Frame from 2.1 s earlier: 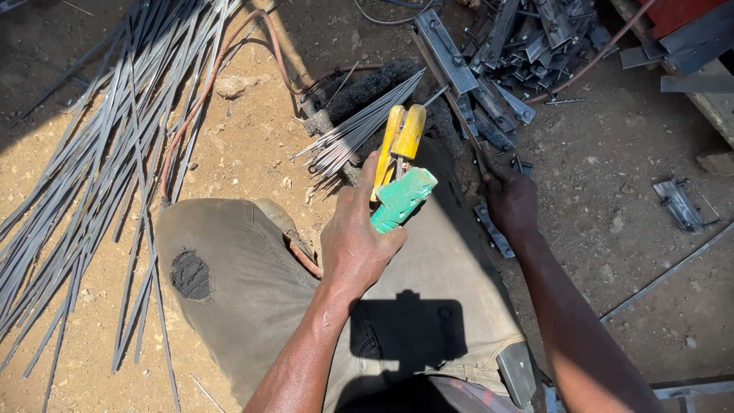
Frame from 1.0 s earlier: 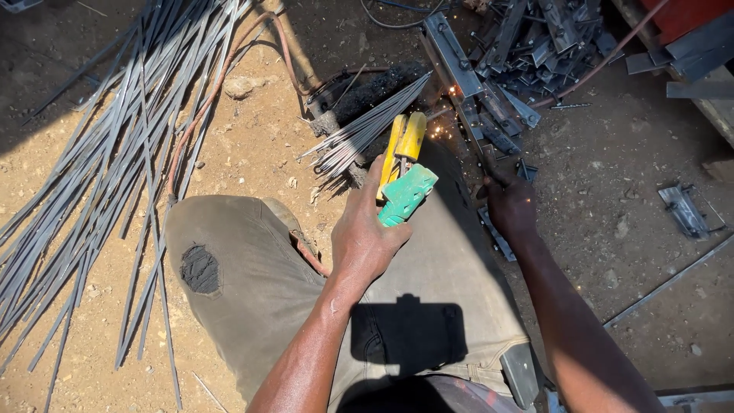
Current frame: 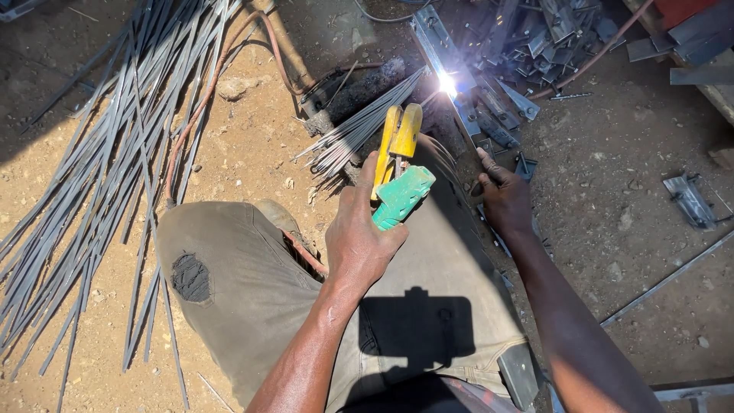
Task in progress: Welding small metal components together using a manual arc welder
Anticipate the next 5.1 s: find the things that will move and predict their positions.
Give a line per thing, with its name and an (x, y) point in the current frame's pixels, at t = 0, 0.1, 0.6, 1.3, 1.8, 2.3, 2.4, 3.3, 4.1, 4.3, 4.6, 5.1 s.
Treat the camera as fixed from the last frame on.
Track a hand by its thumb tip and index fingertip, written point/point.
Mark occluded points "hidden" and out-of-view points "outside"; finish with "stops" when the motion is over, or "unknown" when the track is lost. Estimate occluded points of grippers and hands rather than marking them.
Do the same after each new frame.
green and yellow electrode holder: (397, 180) (396, 180) (391, 183) (396, 184) (397, 184) (397, 186) (385, 180) (368, 174) (368, 175) (368, 172) (367, 172) (360, 175)
flat metal strip: (464, 126) (464, 127) (463, 125) (463, 131) (464, 133) (449, 153) (459, 171) (447, 128) (461, 120) (484, 79) (475, 73) (606, 48)
metal bracket with bolts: (442, 49) (442, 49) (442, 49) (442, 49) (442, 49) (442, 49) (442, 49) (442, 49) (439, 54) (451, 34) (446, 29) (549, 0)
left hand: (391, 232)/(367, 152) (392, 232)/(368, 152) (388, 236)/(361, 156) (392, 238)/(368, 158) (395, 237)/(369, 156) (395, 234)/(369, 156) (386, 234)/(357, 161) (378, 227)/(336, 156) (376, 223)/(334, 158) (378, 224)/(337, 158) (377, 223)/(337, 156) (373, 219)/(329, 155)
right hand: (485, 173)/(481, 152) (485, 172)/(480, 152) (483, 172)/(475, 163) (481, 175)/(478, 160) (480, 176)/(476, 163) (472, 193)/(466, 168) (474, 205)/(474, 186) (471, 165)/(469, 152) (478, 154)/(473, 150) (494, 124)/(492, 117) (495, 115)/(496, 107) (607, 114)/(604, 102)

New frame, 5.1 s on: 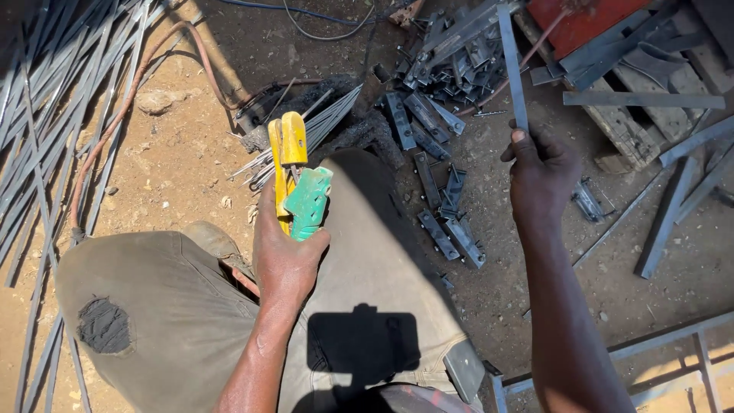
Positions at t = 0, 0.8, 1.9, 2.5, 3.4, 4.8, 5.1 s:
green and yellow electrode holder: (302, 192) (295, 202) (285, 234) (297, 234) (296, 221) (253, 213) (261, 211)
flat metal strip: (513, 75) (552, 223) (541, 212) (482, 237) (462, 223) (372, 37) (405, 29)
metal bracket with bolts: (464, 31) (541, 189) (580, 193) stops
metal bracket with bolts: (464, 242) (464, 242) (464, 242) (464, 242) (457, 231) (377, 66) (377, 66)
left hand: (318, 235)/(268, 172) (318, 235)/(278, 182) (319, 258)/(273, 204) (327, 264)/(280, 211) (325, 251)/(278, 204) (289, 229)/(238, 205) (295, 230)/(249, 211)
right hand: (518, 131)/(515, 120) (544, 255)/(533, 253) (536, 244)/(531, 239) (474, 263)/(468, 267) (461, 251)/(468, 246) (385, 69)/(391, 69) (425, 95)/(426, 69)

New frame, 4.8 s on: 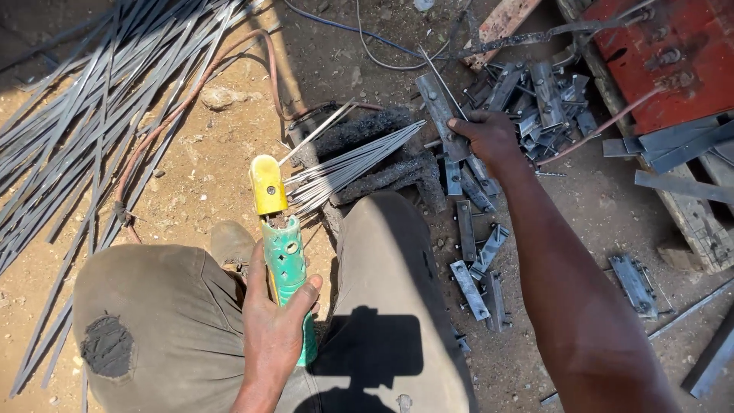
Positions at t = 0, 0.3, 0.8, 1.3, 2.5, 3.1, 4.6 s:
green and yellow electrode holder: (282, 250) (290, 249) (348, 148) (347, 167) (344, 163) (330, 142) (346, 147)
flat metal strip: (444, 86) (481, 87) (482, 163) (480, 179) (452, 137) (450, 135) (455, 132)
left hand: (315, 277)/(269, 235) (321, 281)/(279, 243) (367, 179)/(318, 134) (363, 192)/(325, 150) (360, 192)/(320, 151) (356, 170)/(306, 114) (364, 185)/(322, 121)
right hand: (450, 121)/(456, 121) (487, 157)/(494, 130) (486, 225)/(496, 192) (482, 221)/(485, 189) (481, 201)/(478, 178) (481, 199)/(478, 176) (484, 196)/(479, 170)

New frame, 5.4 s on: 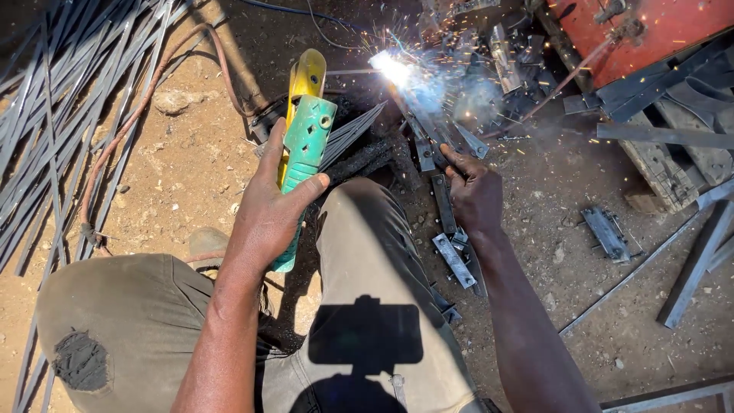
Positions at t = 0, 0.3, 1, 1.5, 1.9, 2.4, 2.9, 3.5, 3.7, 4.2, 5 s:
green and yellow electrode holder: (304, 138) (300, 134) (305, 137) (307, 138) (326, 143) (318, 139) (321, 142) (314, 135) (304, 133) (338, 200) (362, 209)
left hand: (327, 175)/(278, 117) (325, 172)/(273, 113) (328, 174)/(277, 116) (329, 179)/(279, 118) (333, 194)/(296, 115) (327, 188)/(287, 115) (329, 191)/(290, 119) (326, 187)/(284, 116) (319, 188)/(270, 116) (346, 257)/(304, 175) (363, 262)/(329, 184)
right hand: (445, 168)/(439, 145) (448, 170)/(444, 146) (449, 170)/(444, 145) (450, 171)/(444, 147) (451, 171)/(444, 147) (452, 171)/(446, 147) (453, 173)/(444, 147) (453, 171)/(446, 148) (452, 170)/(445, 147) (455, 191)/(456, 160) (463, 201)/(459, 176)

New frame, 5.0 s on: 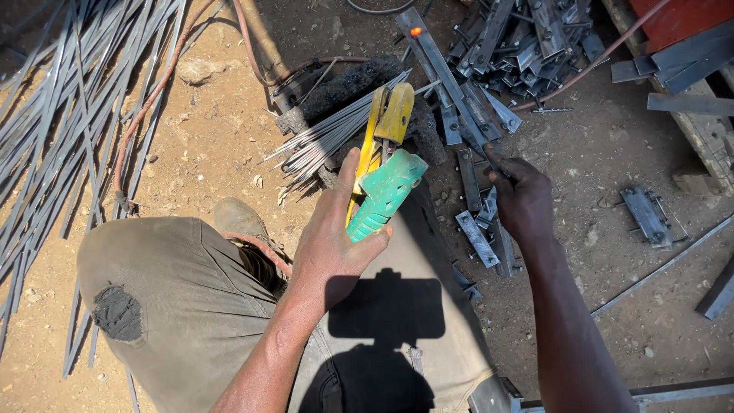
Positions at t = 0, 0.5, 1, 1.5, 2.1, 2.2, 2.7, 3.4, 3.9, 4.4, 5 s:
green and yellow electrode holder: (384, 178) (385, 183) (391, 182) (386, 182) (360, 165) (352, 164) (346, 163) (357, 165) (331, 160) (356, 159) (385, 178)
left hand: (384, 233)/(351, 151) (379, 239)/(353, 153) (379, 241)/(355, 155) (381, 239)/(351, 153) (382, 188)/(336, 152) (376, 184)/(329, 154) (376, 184)/(328, 161) (376, 176)/(338, 160) (357, 164)/(322, 158) (378, 192)/(327, 145) (391, 235)/(350, 156)
right hand: (491, 175)/(489, 147) (493, 174)/(486, 147) (491, 173)/(483, 149) (488, 174)/(482, 148) (487, 175)/(481, 155) (487, 176)/(482, 155) (488, 172)/(482, 148) (488, 174)/(481, 150) (490, 168)/(485, 149) (480, 174)/(477, 159) (484, 172)/(481, 159)

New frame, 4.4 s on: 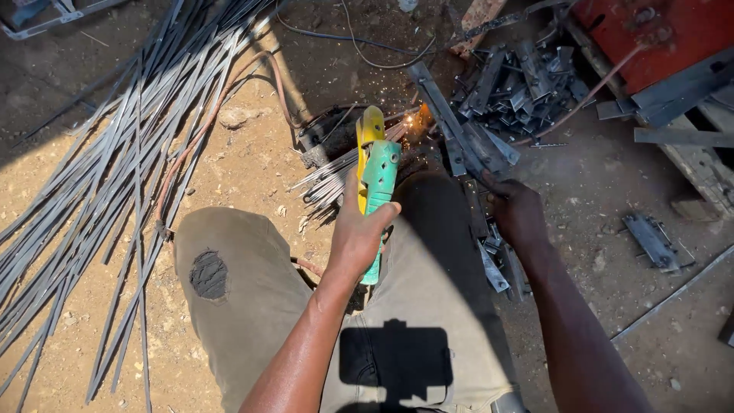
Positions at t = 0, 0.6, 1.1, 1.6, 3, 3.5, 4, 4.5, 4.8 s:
green and yellow electrode holder: (377, 178) (402, 191) (407, 193) stops
left hand: (397, 202)/(353, 168) (408, 238)/(373, 175) (409, 240)/(377, 177) stops

